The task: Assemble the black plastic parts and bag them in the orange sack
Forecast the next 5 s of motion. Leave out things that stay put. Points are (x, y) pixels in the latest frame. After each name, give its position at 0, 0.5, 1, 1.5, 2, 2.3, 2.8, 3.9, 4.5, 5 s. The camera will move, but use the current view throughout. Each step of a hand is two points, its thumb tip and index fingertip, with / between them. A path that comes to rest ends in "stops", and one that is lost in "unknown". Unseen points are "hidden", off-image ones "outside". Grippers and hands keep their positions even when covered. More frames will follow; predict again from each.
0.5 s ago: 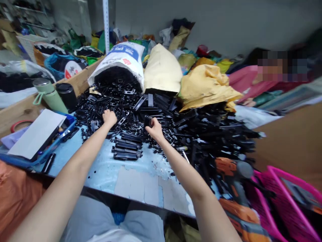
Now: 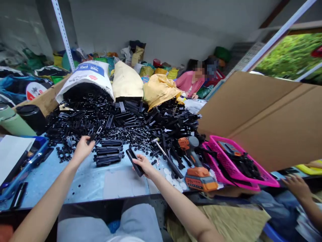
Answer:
black plastic channel housing: (134, 161) (126, 175) (124, 176) (122, 174) (122, 170) (123, 172) (123, 170) (113, 176) (110, 180) (108, 181)
short black plastic link arm: hidden (107, 175) (114, 174) (113, 174) hidden hidden hidden hidden hidden hidden
right hand: (133, 159)/(134, 159) (127, 179)/(124, 170) (122, 173)/(120, 163) (122, 170)/(119, 161) (122, 171)/(120, 158) (122, 177)/(122, 161) (121, 175)/(121, 161) (134, 186)/(137, 181) (130, 188)/(134, 184) (129, 187)/(131, 183)

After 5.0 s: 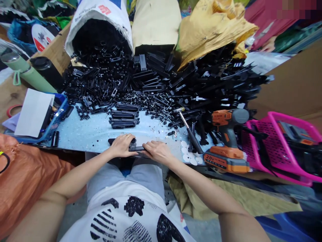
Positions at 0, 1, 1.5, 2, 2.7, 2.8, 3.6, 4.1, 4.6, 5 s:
black plastic channel housing: (122, 143) (123, 143) (140, 142) (140, 142) (138, 143) (138, 143) (139, 142) (139, 141) (130, 150) (127, 149)
long black plastic bar: (143, 149) (144, 148) (156, 150) (156, 150) (156, 150) (156, 150) (154, 148) (154, 145) (150, 154) (154, 151)
left hand: (138, 153)/(136, 139) (139, 153)/(136, 143) (154, 117)/(155, 119) (119, 134)/(119, 135) (123, 135)/(125, 136) (124, 136)/(125, 137) (148, 151)/(145, 141) (148, 149)/(145, 140) (137, 142)/(132, 145) (135, 140)/(129, 143)
right hand: (142, 151)/(145, 148) (144, 150)/(148, 147) (167, 130)/(166, 127) (158, 131)/(157, 130) (152, 141)/(153, 143) (151, 141)/(152, 142) (152, 149)/(149, 141) (152, 149)/(150, 140) (148, 154)/(154, 152) (138, 154)/(140, 143)

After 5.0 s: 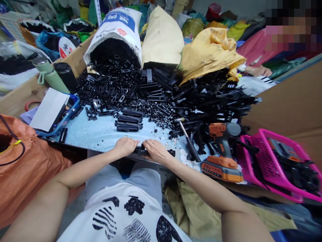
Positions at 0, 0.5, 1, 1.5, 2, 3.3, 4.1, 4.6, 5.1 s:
black plastic channel housing: (132, 149) (129, 166) (135, 161) (125, 135) stops
long black plastic bar: (156, 153) (151, 171) hidden hidden hidden hidden hidden hidden hidden
black plastic channel housing: hidden hidden hidden hidden (136, 144) (133, 139) (130, 145) stops
short black plastic link arm: hidden hidden hidden hidden (95, 102) (127, 139) hidden hidden hidden
long black plastic bar: hidden hidden hidden hidden hidden hidden (158, 136) (150, 154) (150, 153)
left hand: (139, 142)/(132, 145) (135, 162)/(127, 160) (137, 180)/(143, 166) (112, 117)/(108, 112) (100, 103)/(99, 104) (130, 140)/(130, 132) (135, 147)/(139, 144) (143, 159)/(140, 145) (140, 157)/(138, 147)
right hand: (141, 155)/(143, 145) (158, 171)/(162, 166) unknown

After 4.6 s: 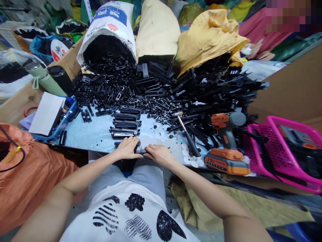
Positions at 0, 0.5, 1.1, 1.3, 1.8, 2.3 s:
black plastic channel housing: (127, 145) (126, 145) (137, 143) stops
long black plastic bar: (149, 151) (149, 150) (155, 148) stops
left hand: (143, 157)/(139, 143) (140, 155)/(137, 145) (156, 128)/(159, 128) (157, 125)/(157, 126) (123, 137)/(122, 138) (126, 141)/(129, 137)
right hand: (145, 154)/(147, 151) (143, 152)/(146, 150) (160, 143)/(160, 139) (168, 129)/(166, 126) (159, 126)/(158, 124) (147, 141)/(149, 140)

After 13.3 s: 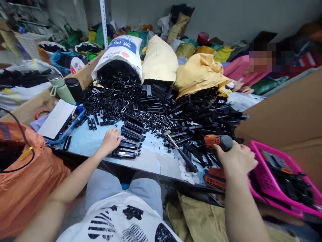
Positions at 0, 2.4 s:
left hand: (123, 135)/(122, 131) outside

